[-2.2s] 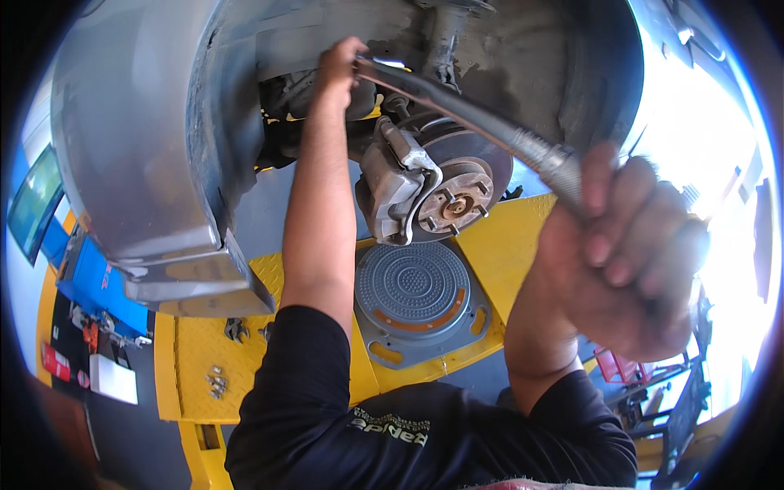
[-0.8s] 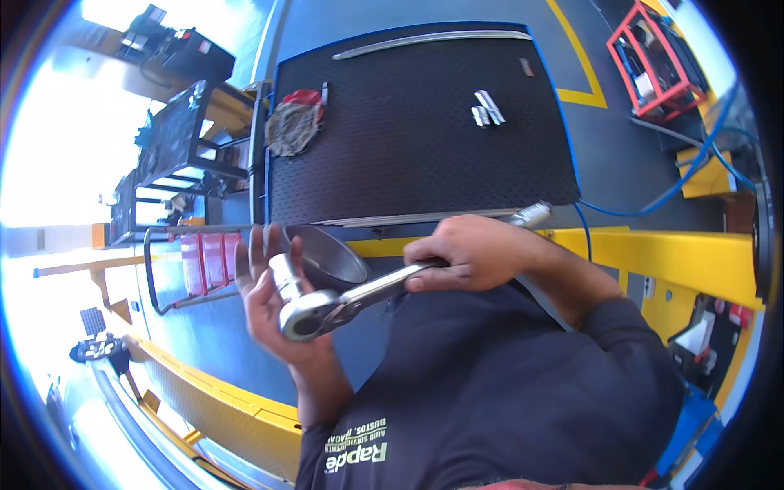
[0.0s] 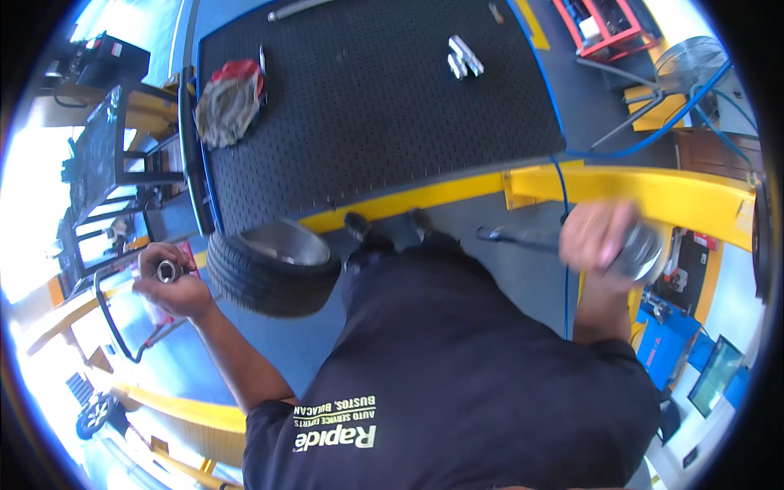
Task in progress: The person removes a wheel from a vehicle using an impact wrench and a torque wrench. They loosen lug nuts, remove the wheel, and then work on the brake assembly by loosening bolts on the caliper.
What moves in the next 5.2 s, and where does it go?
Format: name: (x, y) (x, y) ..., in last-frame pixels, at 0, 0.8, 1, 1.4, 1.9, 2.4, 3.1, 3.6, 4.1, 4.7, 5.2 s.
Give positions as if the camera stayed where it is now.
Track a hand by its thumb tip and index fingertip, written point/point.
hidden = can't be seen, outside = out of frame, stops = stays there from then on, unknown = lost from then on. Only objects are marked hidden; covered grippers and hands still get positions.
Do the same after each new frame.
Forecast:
long chrome torque wrench: (557, 245) (546, 250) (534, 253) (525, 292) (524, 289) (498, 300) (410, 454) outside outside outside outside
deep chrome socket: (168, 271) (341, 251) (330, 285) (354, 278) (384, 269) (417, 322) (408, 462) outside outside outside hidden
chrome extension bar: hidden hidden hidden hidden (395, 263) (441, 305) (398, 460) outside outside outside outside
blue tool drawer with silver handle: hidden (388, 180) (395, 208) (403, 229) (403, 229) (403, 229) (403, 229) (403, 229) hidden hidden hidden
left hand: (151, 266)/(187, 244) (317, 224)/(322, 224) (339, 267)/(339, 274) (392, 268)/(389, 243) (393, 273)/(389, 251) (445, 321)/(434, 296) (415, 451)/(387, 464) outside outside outside outside
right hand: (622, 280)/(597, 259) (540, 232)/(527, 219) (526, 239)/(521, 228) (532, 267)/(525, 251) (526, 260)/(521, 245) (510, 293)/(472, 274) (380, 475)/(367, 458) outside outside outside outside

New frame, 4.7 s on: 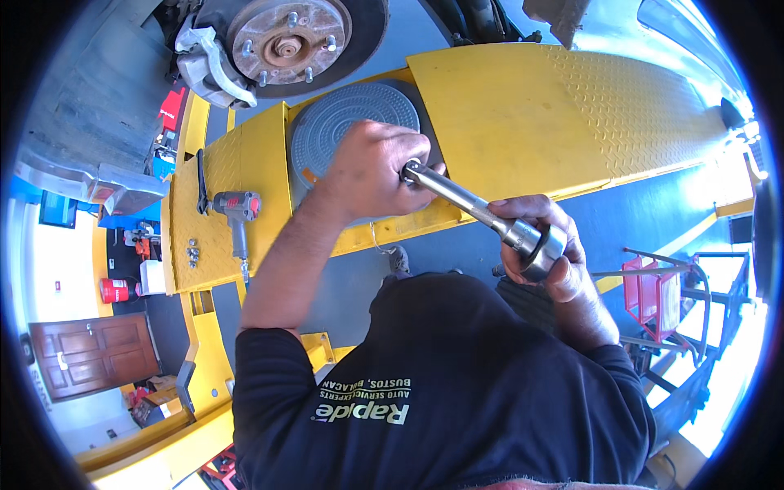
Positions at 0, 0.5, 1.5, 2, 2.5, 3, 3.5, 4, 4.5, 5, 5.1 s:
long chrome torque wrench: (532, 257) (494, 277) (123, 6) hidden hidden hidden (139, 31) outside (140, 21) hidden hidden
deep chrome socket: (412, 171) hidden hidden (169, 8) (188, 6) (164, 15) hidden hidden hidden (128, 61) (127, 60)
chrome extension bar: (459, 197) (431, 242) (201, 45) (152, 9) (174, 7) (154, 22) hidden hidden hidden (124, 67) (123, 68)
left hand: (432, 178)/(411, 169) (417, 237)/(402, 225) (73, 105)/(84, 60) (120, 16)/(147, 3) (143, 12)/(160, 2) (158, 6)/(164, 4) (179, 5)/outside (184, 10)/(196, 4) stops
right hand: (570, 270)/(492, 208) (504, 289)/(450, 217) unknown

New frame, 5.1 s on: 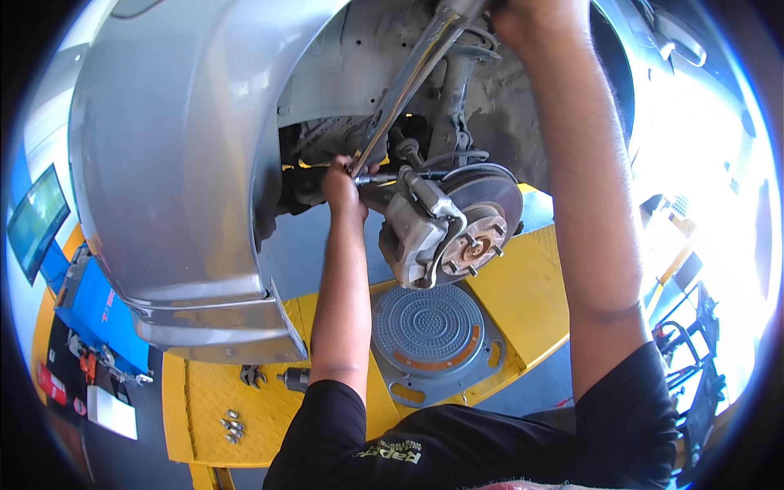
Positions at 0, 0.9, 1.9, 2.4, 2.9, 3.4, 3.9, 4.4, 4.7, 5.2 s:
long chrome torque wrench: (416, 67) (363, 192) (350, 292) (357, 196) (328, 200) (333, 241) (341, 244) (336, 166) (103, 33) (62, 112)
deep chrome socket: (385, 178) (419, 182) (422, 187) (413, 184) (418, 183) (419, 180) (421, 183) (406, 181) stops
chrome extension bar: (366, 180) (398, 185) (406, 189) (396, 185) (403, 184) (402, 184) (404, 185) (382, 180) stops
left hand: (344, 156)/(355, 159) (324, 158)/(329, 165) (324, 165)/(330, 165) (324, 161)/(331, 160) (326, 159)/(333, 160) (324, 162)/(330, 164) (326, 162)/(332, 163) (307, 160)/(324, 160) (340, 202)/(357, 199) (304, 151)/(323, 145)
right hand: outside (499, 438)/(478, 333) outside/(435, 459) (419, 407)/(421, 319) (408, 462)/(396, 364) (417, 486)/(438, 423) outside/(466, 433) (325, 116)/(338, 81) (307, 73)/(319, 64) (204, 184)/(248, 123)

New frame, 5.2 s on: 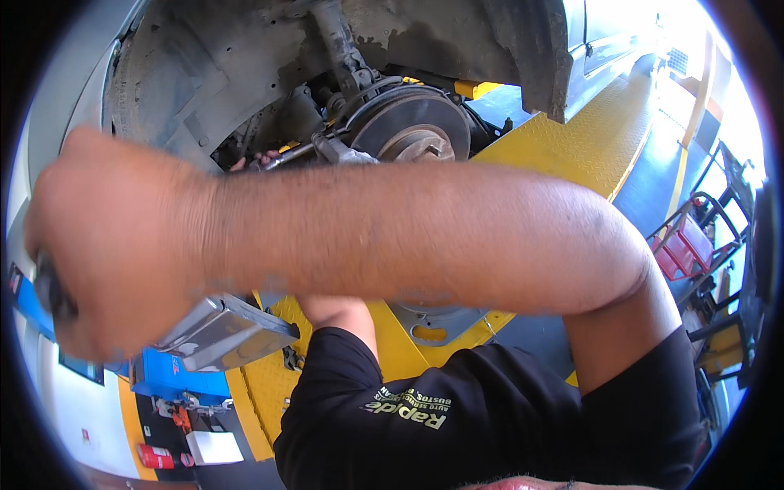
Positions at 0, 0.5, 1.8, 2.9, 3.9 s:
long chrome torque wrench: (51, 288) (64, 105) (207, 133) (372, 305) (652, 439)
deep chrome socket: (299, 152) hidden (283, 163) (293, 186) hidden
chrome extension bar: (276, 163) hidden (253, 172) (278, 215) (648, 406)
left hand: (237, 163)/(249, 149) (225, 160)/(235, 143) (233, 162)/(261, 157) (246, 265)/(271, 243) (632, 415)/(638, 381)
right hand: (91, 319)/(100, 268) (77, 186)/(87, 136) (86, 104)/(107, 74) (487, 351)/(468, 327) (656, 438)/(633, 435)

